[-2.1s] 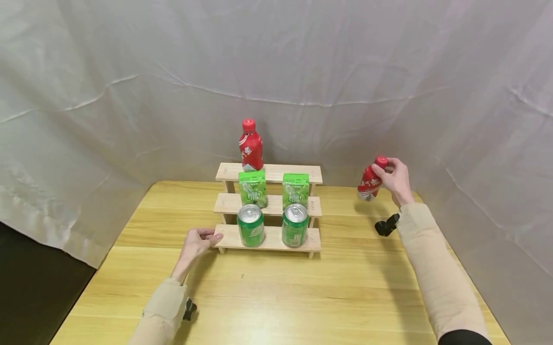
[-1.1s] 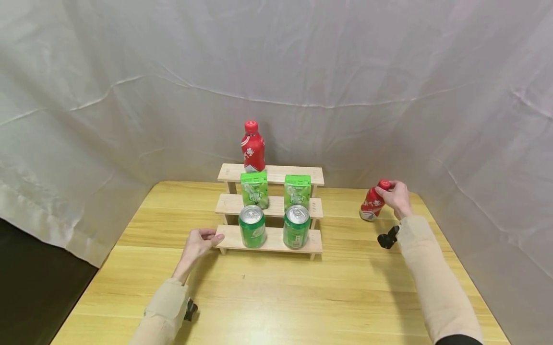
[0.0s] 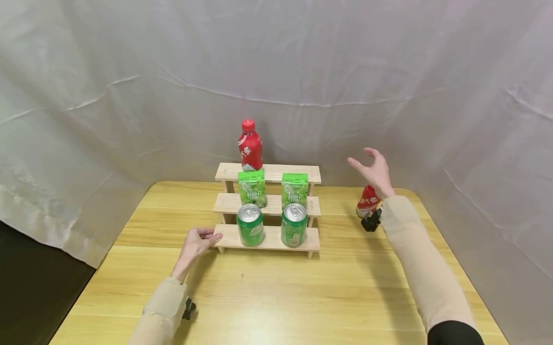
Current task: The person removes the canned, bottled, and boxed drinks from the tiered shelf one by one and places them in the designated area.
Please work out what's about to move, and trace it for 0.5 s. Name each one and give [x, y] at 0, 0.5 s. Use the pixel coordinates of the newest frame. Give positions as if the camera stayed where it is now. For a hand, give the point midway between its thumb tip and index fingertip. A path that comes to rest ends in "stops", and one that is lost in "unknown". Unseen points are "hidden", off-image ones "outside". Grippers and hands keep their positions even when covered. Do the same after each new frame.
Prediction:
right hand: [358, 154] [312, 134]

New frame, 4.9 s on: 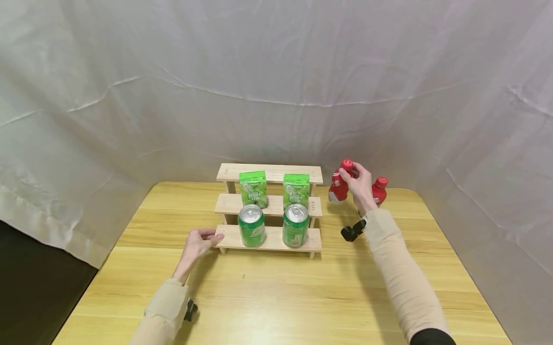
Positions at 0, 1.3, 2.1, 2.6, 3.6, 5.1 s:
red drink bottle: [340, 182] [339, 196] stops
green juice box: [296, 190] [296, 190] [296, 190] [296, 190] [295, 190] [376, 208]
right hand: [345, 166] [344, 179] [341, 159] [312, 168] [295, 182] [381, 197]

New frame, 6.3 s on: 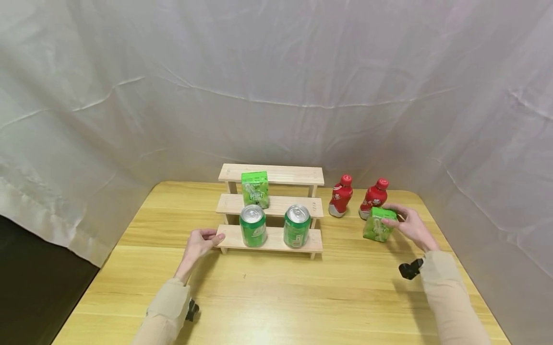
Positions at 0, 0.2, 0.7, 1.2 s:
right hand: [383, 213] [383, 207] [359, 185] [312, 174]

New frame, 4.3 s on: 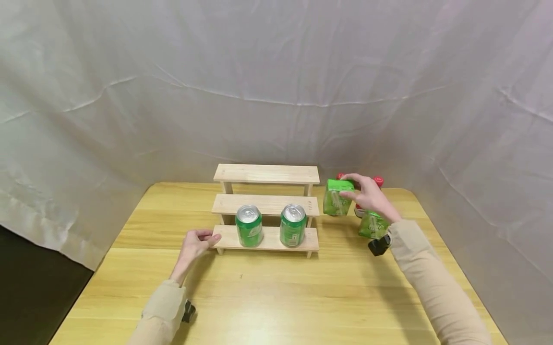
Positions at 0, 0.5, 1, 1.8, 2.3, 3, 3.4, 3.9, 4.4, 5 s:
green juice box: [338, 197] [337, 211] [337, 216] [342, 217] stops
green soda can: [293, 226] [293, 226] [293, 226] [293, 226] [293, 226] [293, 226] [293, 226] [300, 222] [344, 226] [382, 237]
right hand: [342, 186] [340, 201] [340, 206] [340, 204] [319, 211] [292, 217] [291, 217] [299, 213] [346, 215] [385, 225]

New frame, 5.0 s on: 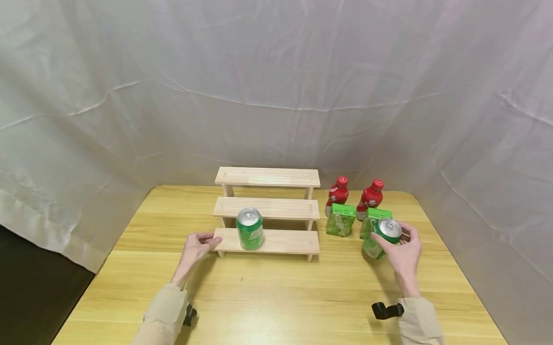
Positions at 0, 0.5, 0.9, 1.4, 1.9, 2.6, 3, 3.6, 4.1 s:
green soda can: [251, 229] [251, 229] [251, 229] [251, 229] [251, 229] [250, 229] [250, 229] [265, 227] [309, 222]
right hand: [386, 228] [388, 233] [388, 234] [378, 219] [312, 209] [251, 220] [247, 221] [263, 218] [308, 212]

